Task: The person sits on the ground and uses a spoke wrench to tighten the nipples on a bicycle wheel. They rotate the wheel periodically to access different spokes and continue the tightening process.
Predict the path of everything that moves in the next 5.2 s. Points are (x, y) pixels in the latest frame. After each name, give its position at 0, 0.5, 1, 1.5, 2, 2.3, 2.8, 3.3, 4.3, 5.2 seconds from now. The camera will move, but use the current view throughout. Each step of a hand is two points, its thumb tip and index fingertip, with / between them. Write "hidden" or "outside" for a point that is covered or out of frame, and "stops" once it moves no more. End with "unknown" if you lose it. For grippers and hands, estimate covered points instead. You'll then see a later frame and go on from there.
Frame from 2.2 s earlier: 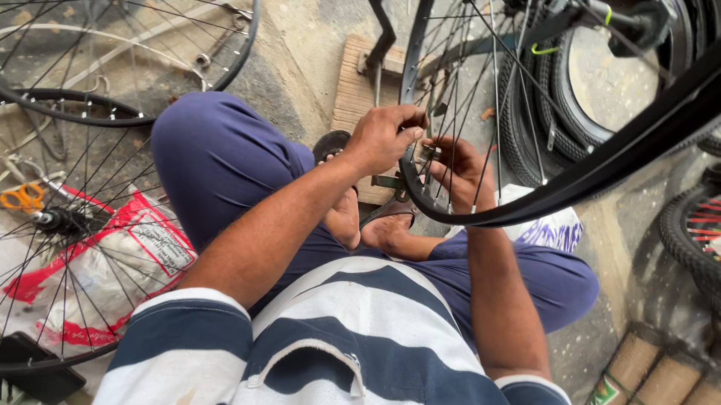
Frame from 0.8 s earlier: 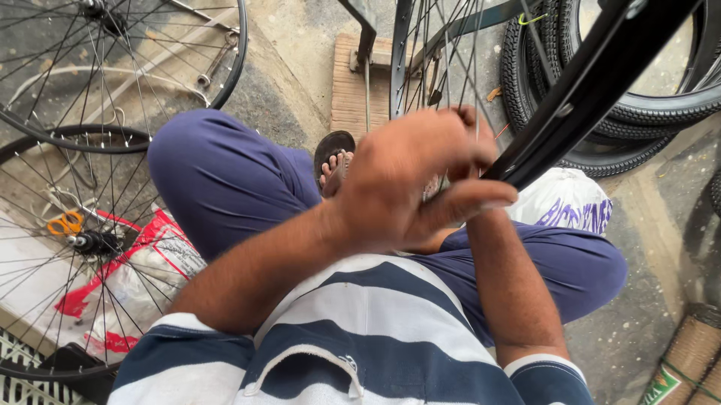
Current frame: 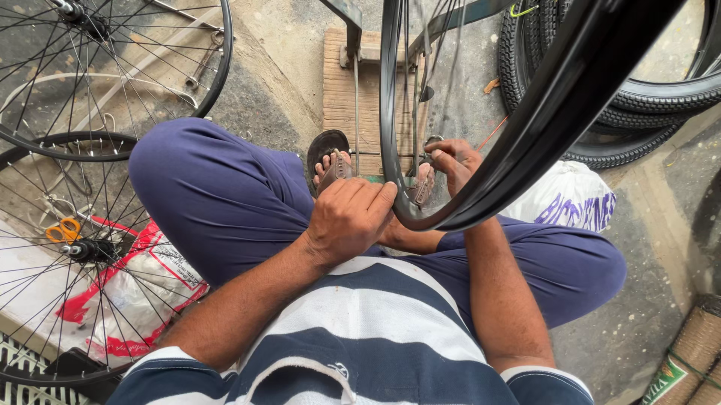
black spoked bicycle wheel: (490, 73) (497, 75) (497, 79) (495, 77) (488, 77) (487, 77) (491, 78) (514, 52) (499, 42) (505, 40)
small round metal spoke wrench: (434, 146) (429, 151) (429, 153) (433, 150) (434, 148) (434, 149) (435, 148) (426, 148) (404, 157) (405, 164)
left hand: (392, 204)/(391, 183) (393, 205)/(392, 185) (407, 163)/(414, 114) (391, 172)/(420, 167) (359, 133)/(346, 135) (398, 211)/(392, 188) (391, 206)/(394, 186) (407, 110)/(395, 75) (411, 112)/(400, 63) (409, 114)/(396, 66)
right hand: (438, 157)/(433, 151) (427, 156)/(424, 155) (442, 141)/(430, 158) (449, 137)/(433, 152) (446, 133)/(433, 152) (446, 135)/(434, 152) (448, 133)/(435, 149) (429, 150)/(436, 133) (413, 163)/(398, 140) (413, 168)/(418, 163)

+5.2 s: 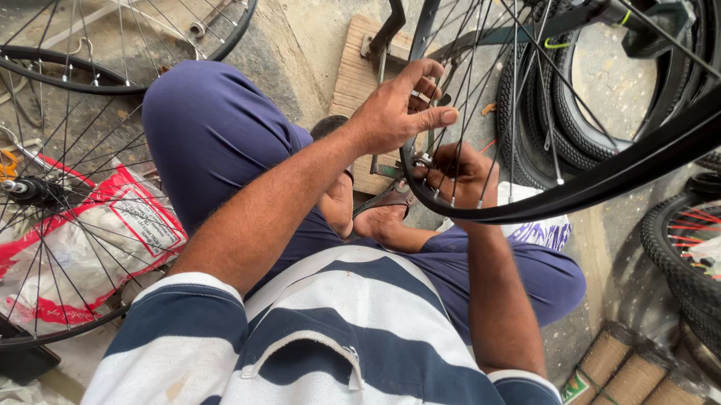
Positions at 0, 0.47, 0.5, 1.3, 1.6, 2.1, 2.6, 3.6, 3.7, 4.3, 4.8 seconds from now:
black spoked bicycle wheel: (552, 73) (555, 75) (554, 74) (558, 73) (559, 72) (565, 72) (563, 73) (565, 70) (565, 59) outside outside
small round metal spoke wrench: (422, 164) (430, 147) (429, 146) (425, 139) (422, 145) (425, 146) (430, 150) (425, 148) (422, 153) (412, 145) (421, 158)
left hand: (452, 117)/(439, 70) (450, 116)/(443, 71) (450, 119)/(444, 71) (447, 118)/(442, 73) (446, 120)/(441, 75) (446, 116)/(435, 95) (443, 118)/(435, 113) (432, 136)/(433, 136) (433, 138)/(432, 140) (422, 132)/(422, 135) (418, 146)/(418, 147)
right hand: (429, 170)/(436, 166) (432, 149)/(430, 135) (430, 149)/(428, 135) (411, 138)/(413, 133) (420, 149)/(421, 123) (430, 154)/(433, 143) (432, 151)/(434, 138) (424, 154)/(431, 144) (419, 161)/(429, 146) (411, 156)/(416, 146) (428, 173)/(426, 162)

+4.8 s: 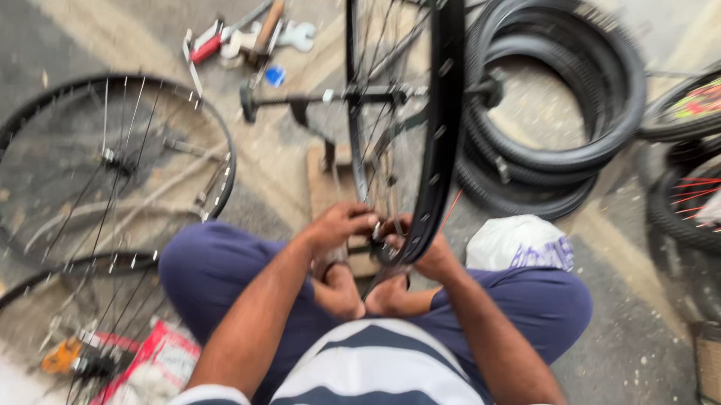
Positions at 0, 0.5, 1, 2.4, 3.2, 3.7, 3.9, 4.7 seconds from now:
black spoked bicycle wheel: (403, 96) (411, 131) (418, 145) (416, 159) (444, 142) (447, 142) (448, 141) (451, 137)
small round metal spoke wrench: (377, 230) (383, 229) (387, 225) (416, 225) (380, 218) (373, 218) (375, 217) (381, 221)
left hand: (375, 220)/(380, 221) (388, 229)/(375, 218) (389, 206)/(388, 203) (377, 272)/(371, 255) (378, 187)/(366, 161) (382, 189)/(370, 162) (381, 190)/(370, 165) (382, 224)/(386, 208)
right hand: (386, 239)/(384, 231) (391, 222)/(389, 215) (380, 215)/(386, 200) (420, 224)/(426, 216) (382, 220)/(381, 209) (369, 223)/(382, 223) (373, 224)/(377, 218) (385, 226)/(383, 213)

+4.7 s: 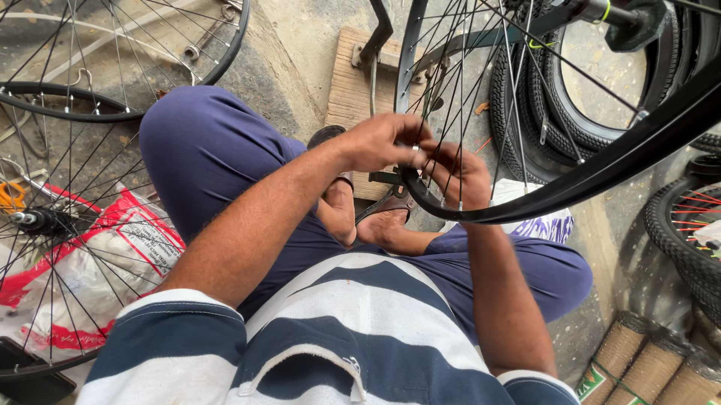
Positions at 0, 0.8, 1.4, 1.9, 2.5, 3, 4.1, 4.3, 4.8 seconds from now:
black spoked bicycle wheel: (546, 73) (521, 87) (500, 101) (502, 104) (500, 101) (572, 92) (479, 102) stops
small round metal spoke wrench: (419, 155) (406, 151) (443, 166) (440, 163) (439, 162) stops
left hand: (424, 159)/(430, 142) (417, 145)/(412, 131) (401, 201)/(406, 180) (404, 207)/(408, 185) (417, 218)/(409, 191) (593, 100)/(580, 50) (352, 155)/(352, 147) (349, 151)/(348, 137) (353, 144)/(346, 143)
right hand: (423, 162)/(424, 146) (409, 157)/(414, 147) (447, 168)/(453, 165) (443, 165)/(451, 161) (441, 164)/(447, 160) (448, 158)/(451, 155) (441, 159)/(448, 158) stops

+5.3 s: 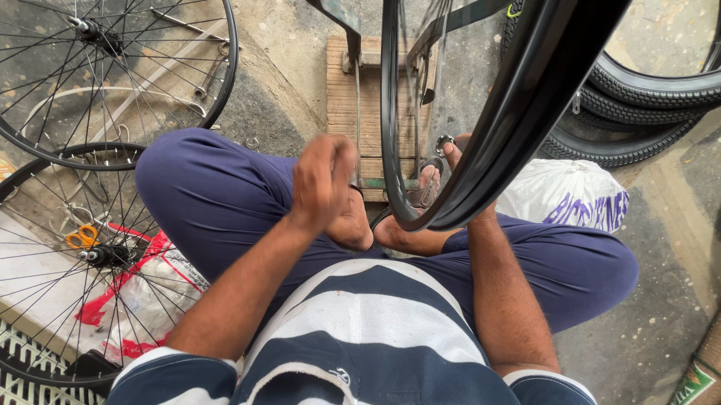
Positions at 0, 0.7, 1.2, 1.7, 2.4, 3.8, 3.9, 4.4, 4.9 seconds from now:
black spoked bicycle wheel: (475, 73) (475, 73) (475, 73) (479, 74) (490, 71) (504, 43) (509, 48) (490, 69) (484, 72)
small round metal spoke wrench: (445, 145) (442, 146) (406, 143) (394, 149) (395, 154) hidden hidden hidden (408, 134)
left hand: (358, 161)/(353, 147) (392, 218)/(390, 197) (393, 217)/(391, 198) (390, 213)/(388, 195) (388, 218)/(388, 200) (406, 155)/(381, 100) (404, 153)/(381, 98) (404, 157)/(387, 97) (386, 125)/(379, 95)
right hand: (447, 146)/(455, 143) (445, 145)/(452, 138) (410, 143)/(419, 130) (383, 150)/(399, 136) (377, 170)/(393, 138) (404, 150)/(395, 133) (394, 158)/(387, 139) (384, 164)/(387, 150) (412, 139)/(410, 125)

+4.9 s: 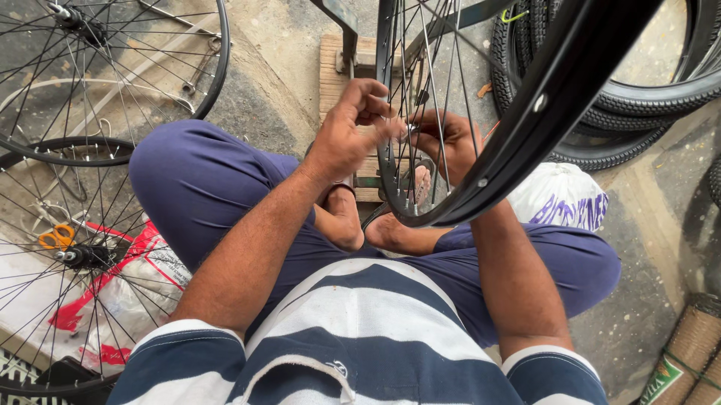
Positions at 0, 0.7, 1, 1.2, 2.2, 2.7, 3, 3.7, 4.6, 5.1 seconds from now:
black spoked bicycle wheel: (487, 73) (472, 70) (476, 58) (473, 58) (471, 63) (466, 52) (464, 53) (497, 44) (503, 23) (493, 50)
small round metal spoke wrench: (408, 132) (391, 143) (391, 142) (390, 139) (443, 153) (432, 145) (423, 140) (407, 129) (403, 139) (395, 130)
left hand: (392, 120)/(382, 92) (393, 152)/(389, 132) (407, 150)/(384, 134) (396, 147)/(382, 125) (388, 204)/(389, 181) (396, 215)/(393, 192) (394, 209)/(389, 188) (385, 111)/(384, 91) (400, 131)/(390, 124) (398, 122)/(401, 108)
right hand: (412, 136)/(409, 123) (401, 149)/(400, 127) (402, 146)/(396, 132) (398, 145)/(393, 128) (453, 160)/(452, 151) (450, 167)/(455, 168) (451, 162)/(455, 163) (406, 136)/(404, 118) (406, 156)/(403, 131) (394, 149)/(388, 139)

